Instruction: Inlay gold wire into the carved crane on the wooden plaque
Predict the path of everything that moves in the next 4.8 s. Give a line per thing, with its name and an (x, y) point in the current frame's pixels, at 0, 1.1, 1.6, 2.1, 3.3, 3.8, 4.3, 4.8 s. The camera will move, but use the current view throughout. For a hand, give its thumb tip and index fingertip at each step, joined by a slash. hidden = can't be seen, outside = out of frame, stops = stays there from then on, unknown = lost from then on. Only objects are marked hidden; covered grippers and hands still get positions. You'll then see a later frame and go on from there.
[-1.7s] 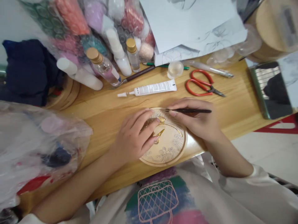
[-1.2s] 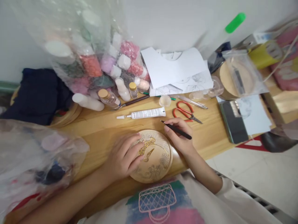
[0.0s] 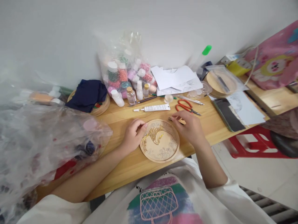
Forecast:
black tweezers: (179, 121) (180, 122) (180, 122) (202, 97) hidden hidden hidden hidden
long thin gold wire: hidden (146, 124) (152, 117) (164, 102) (193, 67) (199, 71) (204, 74) (199, 75)
left hand: (146, 124)/(145, 130) (147, 126)/(147, 128) (147, 127)/(150, 127) (167, 105)/(169, 101) unknown
right hand: (172, 119)/(170, 119) (148, 123)/(149, 126) (176, 116)/(176, 117) (191, 96)/(186, 96) (207, 76)/(205, 62) (213, 76)/(213, 62) (210, 79)/(209, 73) (206, 78)/(203, 84)

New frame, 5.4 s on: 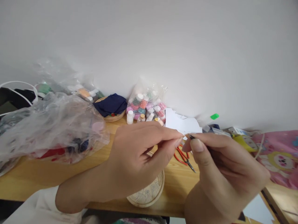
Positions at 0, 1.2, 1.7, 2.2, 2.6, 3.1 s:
black tweezers: (196, 139) (188, 137) (187, 134) (186, 132) (183, 128) (179, 129)
long thin gold wire: (185, 136) (182, 133) (184, 131) (183, 129) (179, 126) (177, 126)
left hand: (177, 135)/(186, 148) (172, 133)/(180, 142) (171, 132)/(181, 137) (176, 128)/(182, 137) (171, 126)/(176, 137) (170, 126)/(178, 136)
right hand: (189, 143)/(187, 138) (182, 140)/(181, 139) (185, 136)/(181, 140) (183, 135)/(180, 139) (180, 133)/(178, 136) (175, 135)/(175, 134)

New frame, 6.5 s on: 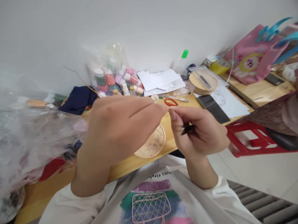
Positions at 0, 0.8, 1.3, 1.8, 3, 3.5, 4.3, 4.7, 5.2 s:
black tweezers: (188, 129) (184, 125) (190, 134) (169, 139) (168, 130) (171, 126) (161, 125) (159, 126) (166, 121)
long thin gold wire: (92, 90) (93, 88) (109, 90) (106, 107) (125, 113) (125, 110) (114, 117) (112, 121) (112, 119)
left hand: (156, 108)/(147, 128) (156, 99)/(146, 117) (171, 112)/(170, 117) (156, 123)/(153, 129) (145, 122)/(143, 125) (144, 120)/(145, 123) (148, 125)/(149, 127) (148, 124)/(147, 127) (143, 123)/(144, 125)
right hand: (168, 116)/(167, 112) (169, 112)/(166, 104) (173, 116)/(178, 113) (161, 126)/(159, 124) (162, 127)/(160, 124) (164, 123)/(161, 121) (153, 125)/(154, 130) (152, 126)/(154, 131) (159, 120)/(158, 123)

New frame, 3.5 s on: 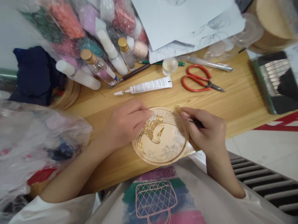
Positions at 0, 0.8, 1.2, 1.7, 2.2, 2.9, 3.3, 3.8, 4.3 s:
black tweezers: (196, 122) (182, 129) (178, 127) (188, 114) (172, 118) (175, 117) (174, 117) (175, 116) (176, 115)
long thin gold wire: (116, 97) (89, 124) (89, 129) (96, 115) (98, 116) (76, 83) (75, 97) (85, 101) (81, 109)
left hand: (151, 115)/(153, 118) (159, 131)/(159, 130) (159, 128)/(157, 130) (149, 118)/(150, 119) (152, 121)/(152, 122) (162, 127)/(149, 130) (148, 119)/(145, 124) (144, 118)/(143, 123) (141, 121)/(140, 124)
right hand: (183, 116)/(178, 111) (168, 128)/(169, 135) (165, 127)/(168, 135) (176, 112)/(173, 115) (159, 118)/(153, 119) (162, 120)/(170, 126) (163, 120)/(168, 127) (161, 119)/(166, 126) (163, 118)/(163, 123)

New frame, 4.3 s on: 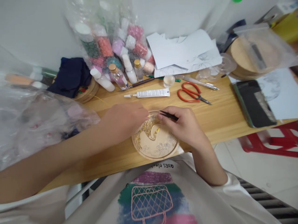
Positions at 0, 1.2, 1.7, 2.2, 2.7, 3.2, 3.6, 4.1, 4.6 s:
black tweezers: (169, 116) (169, 122) (175, 117) (176, 117) (175, 116) (176, 116) (167, 120) (165, 121) (170, 119)
long thin gold wire: (102, 101) (96, 101) (98, 94) (104, 94) (109, 103) (114, 104) (112, 100) (110, 105) (110, 106)
left hand: (143, 118)/(141, 121) (144, 118)/(143, 119) (146, 113)/(145, 116) (146, 112)/(144, 115) (146, 112)/(146, 115) (148, 111)/(147, 114) (149, 114)/(149, 117) (150, 114)/(148, 117) (151, 113)/(145, 116)
right hand: (160, 117)/(159, 122) (157, 123)/(160, 133) (163, 115)/(164, 121) (166, 115)/(164, 112) (166, 114)/(163, 111) (167, 115)/(164, 111) (162, 119)/(157, 117) (159, 120)/(156, 120) (163, 119)/(159, 118)

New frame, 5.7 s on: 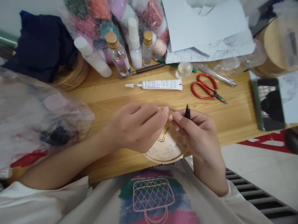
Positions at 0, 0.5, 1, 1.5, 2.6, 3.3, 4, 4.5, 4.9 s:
black tweezers: (188, 114) (190, 121) (188, 124) (183, 126) (177, 123) (175, 117) (175, 123) (179, 123) (178, 122)
long thin gold wire: (105, 109) (102, 109) (99, 109) (100, 111) (100, 117) (97, 119) (88, 128) stops
left hand: (165, 119)/(166, 119) (167, 118)/(170, 113) (165, 117)/(166, 110) (165, 116)/(160, 117) (161, 112)/(160, 115) (160, 109)/(155, 118) (159, 114)/(156, 127) (162, 115)/(156, 123) (162, 115)/(156, 127)
right hand: (173, 115)/(171, 123) (171, 118)/(169, 116) (173, 120)/(167, 116) (170, 119)/(166, 116) (168, 111)/(166, 115) (168, 109)/(166, 110) (169, 112)/(168, 113) (169, 113)/(166, 110) (172, 112)/(169, 107)

